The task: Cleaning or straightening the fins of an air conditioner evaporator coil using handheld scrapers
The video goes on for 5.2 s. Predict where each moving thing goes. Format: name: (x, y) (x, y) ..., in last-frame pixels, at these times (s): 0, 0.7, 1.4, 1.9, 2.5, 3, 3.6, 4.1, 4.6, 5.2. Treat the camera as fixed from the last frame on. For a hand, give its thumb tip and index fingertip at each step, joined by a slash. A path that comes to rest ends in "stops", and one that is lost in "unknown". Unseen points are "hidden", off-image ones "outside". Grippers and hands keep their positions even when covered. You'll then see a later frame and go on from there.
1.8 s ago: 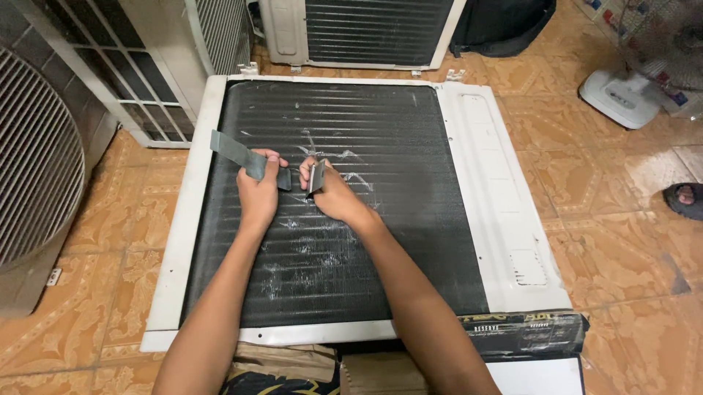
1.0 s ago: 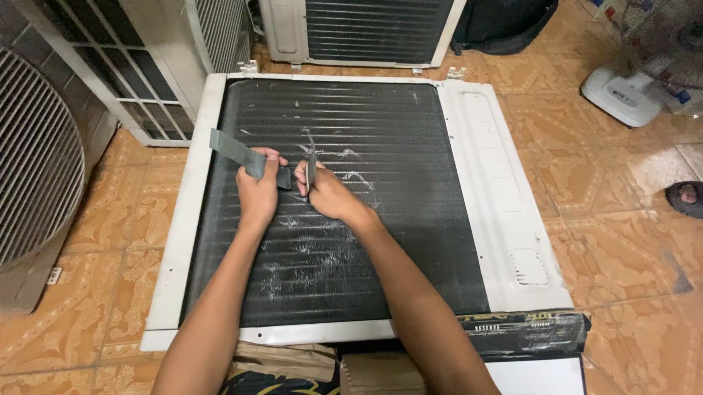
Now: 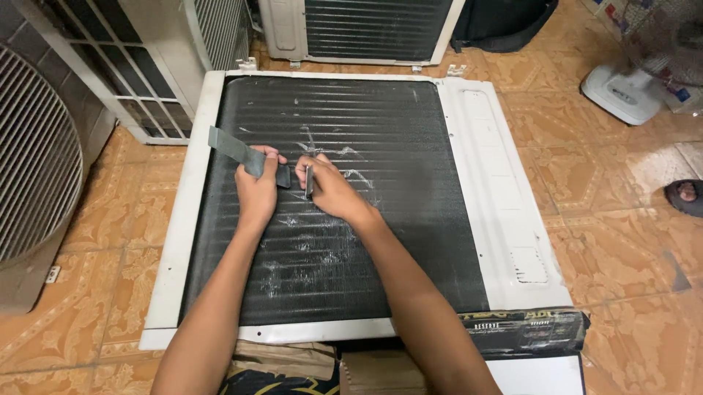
gray-green metal scraper blade: (249, 157) (269, 157) (255, 160) (255, 160) (256, 159) (255, 158) (256, 159) (259, 158) (261, 157) (264, 165)
dark metal scraper blade with pale band: (309, 181) (314, 166) (307, 180) (315, 176) (317, 181) (313, 185) (316, 179) (316, 179) (316, 180) (371, 207)
left hand: (272, 154)/(277, 155) (292, 165)/(298, 164) (276, 159)/(282, 159) (276, 158)/(281, 159) (276, 159)/(283, 160) (276, 158)/(282, 159) (276, 157)/(283, 158) (278, 158)/(283, 158) (280, 159)/(284, 158) (288, 168)/(294, 168)
right hand: (309, 182)/(303, 184) (308, 179)/(303, 161) (305, 190)/(295, 181) (308, 196)/(302, 181) (313, 194)/(306, 180) (312, 198)/(302, 182) (315, 194)/(306, 179) (313, 192)/(306, 177) (314, 191)/(306, 179) (333, 211)/(353, 199)

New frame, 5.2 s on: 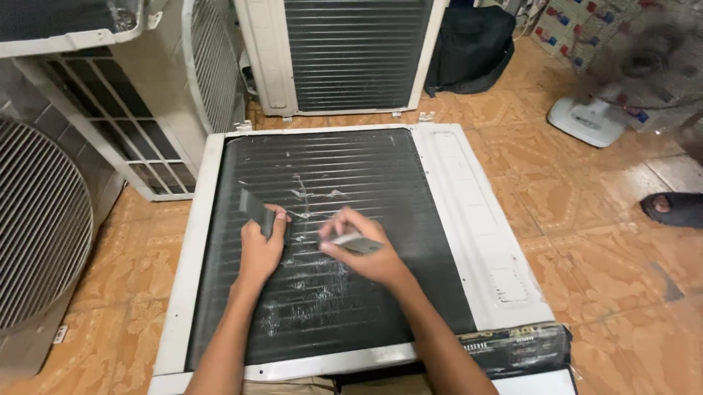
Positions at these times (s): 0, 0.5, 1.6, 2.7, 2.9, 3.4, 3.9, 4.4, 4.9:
gray-green metal scraper blade: (258, 213) (334, 299) (353, 311) (348, 308) stops
dark metal scraper blade with pale band: (351, 242) (426, 296) (420, 297) (419, 298) (419, 298) (418, 297) (418, 298) (425, 292) (418, 296)
left hand: (279, 214)/(285, 214) (370, 309)/(366, 293) (387, 327)/(376, 298) (374, 313)/(374, 295) stops
right hand: (318, 248)/(335, 236) (411, 289)/(414, 288) (405, 294)/(407, 289) (402, 292)/(405, 288) (401, 294)/(405, 289) (401, 294)/(404, 288) (397, 298)/(403, 291) (404, 288)/(408, 285) (399, 291)/(402, 288)

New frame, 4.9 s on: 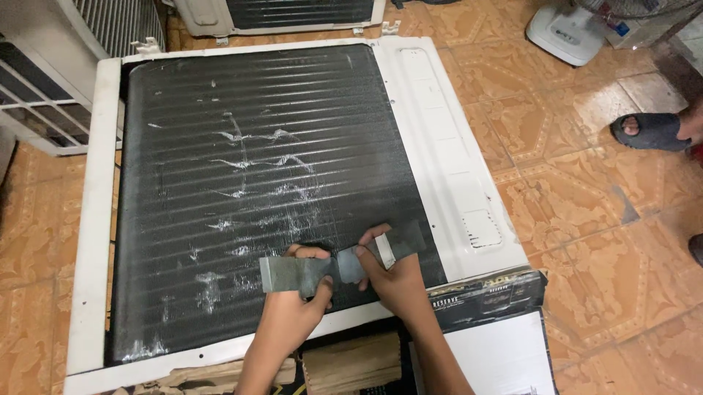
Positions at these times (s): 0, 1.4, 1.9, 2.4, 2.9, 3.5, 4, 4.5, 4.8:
gray-green metal scraper blade: (298, 274) (300, 275) (305, 278) (312, 289) (271, 270) (276, 269) (280, 269) stops
dark metal scraper blade with pale band: (381, 252) (381, 254) (380, 261) (381, 271) (392, 266) (403, 259) (393, 263) (390, 265) (397, 261)
left hand: (327, 278)/(327, 258) (327, 279)/(327, 258) (332, 284)/(332, 265) (346, 291)/(341, 274) (299, 260)/(305, 257) (301, 259)/(308, 255) (303, 260)/(309, 256) stops
right hand: (359, 248)/(363, 245) (359, 250)/(364, 250) (359, 263)/(365, 259) (358, 274)/(363, 277) (396, 242)/(381, 261) (406, 237)/(390, 256) (388, 239)/(380, 257) (381, 243)/(375, 258) (393, 241)/(381, 259)

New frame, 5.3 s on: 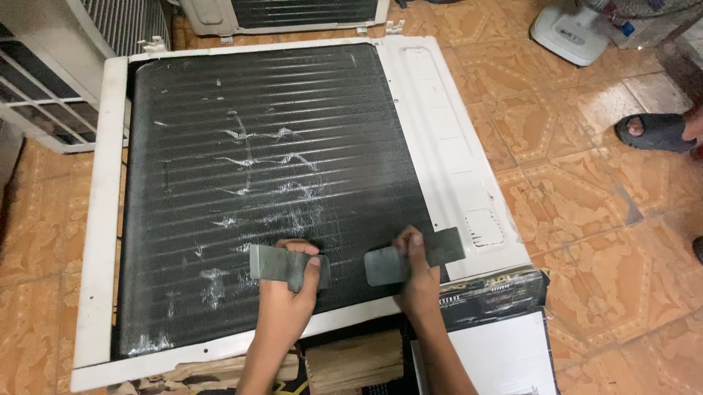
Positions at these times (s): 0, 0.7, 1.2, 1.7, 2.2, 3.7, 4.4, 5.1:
gray-green metal scraper blade: (288, 266) (289, 265) (289, 266) (292, 268) (302, 276) (297, 277) (300, 270) (297, 268)
dark metal scraper blade with pale band: (414, 256) (401, 259) (400, 259) (404, 256) (399, 259) (396, 257) (399, 256) (404, 253)
left hand: (313, 257)/(316, 255) (314, 259)/(317, 255) (313, 259)/(316, 253) (321, 263)/(321, 251) (307, 292)/(320, 243) (298, 275)/(277, 245) (302, 261)/(278, 257) (300, 257)/(270, 248)
right hand: (417, 235)/(404, 259) (390, 239)/(389, 246) (391, 242)/(390, 247) (423, 237)/(407, 237) (453, 250)/(398, 246) (391, 246)/(430, 212) (397, 239)/(419, 226) (405, 236)/(427, 223)

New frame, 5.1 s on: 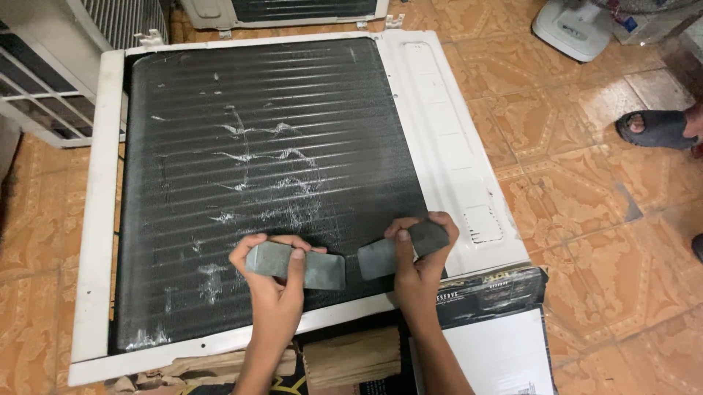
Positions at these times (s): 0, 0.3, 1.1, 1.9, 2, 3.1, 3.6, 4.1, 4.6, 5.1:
gray-green metal scraper blade: (294, 264) (298, 265) (277, 263) (64, 316) (74, 312) (64, 316) (80, 307) (85, 304) (85, 303) (75, 311)
dark metal scraper blade with pale band: (403, 249) (399, 251) (396, 252) (386, 254) stops
left hand: (298, 253)/(268, 244) (302, 254)/(276, 243) (279, 249)/(241, 237) (58, 300)/outside (65, 296)/(3, 300) (42, 297)/outside (63, 287)/outside (76, 286)/outside (79, 284)/(6, 271) (66, 291)/outside
right hand: (404, 233)/(426, 219) (398, 236)/(417, 222) (398, 239)/(416, 221) (387, 238)/(411, 216) stops

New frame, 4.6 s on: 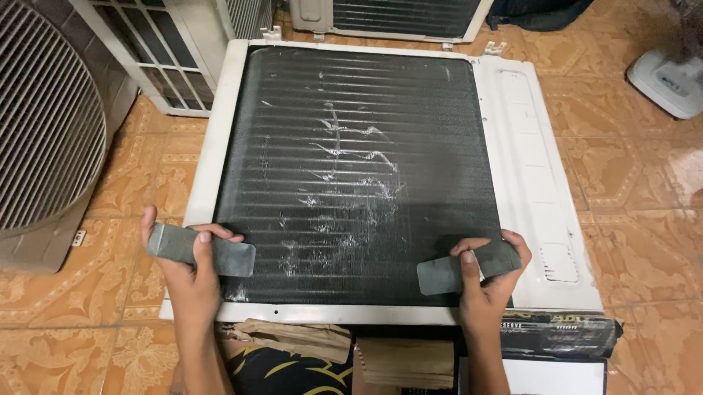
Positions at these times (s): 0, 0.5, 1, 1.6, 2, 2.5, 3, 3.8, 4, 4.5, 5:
gray-green metal scraper blade: (201, 250) (194, 254) (196, 251) (201, 253) (193, 254) (197, 252) (200, 250) (201, 257) (204, 257) (186, 259) (196, 255)
left hand: (201, 233)/(153, 209) (191, 236)/(138, 221) (192, 232)/(141, 214) (202, 236)/(164, 221) (188, 234)/(145, 221) (192, 234)/(146, 217) (197, 234)/(156, 218) (198, 239)/(156, 223) (201, 239)/(161, 223) (175, 238)/(132, 230) (191, 235)/(150, 221)

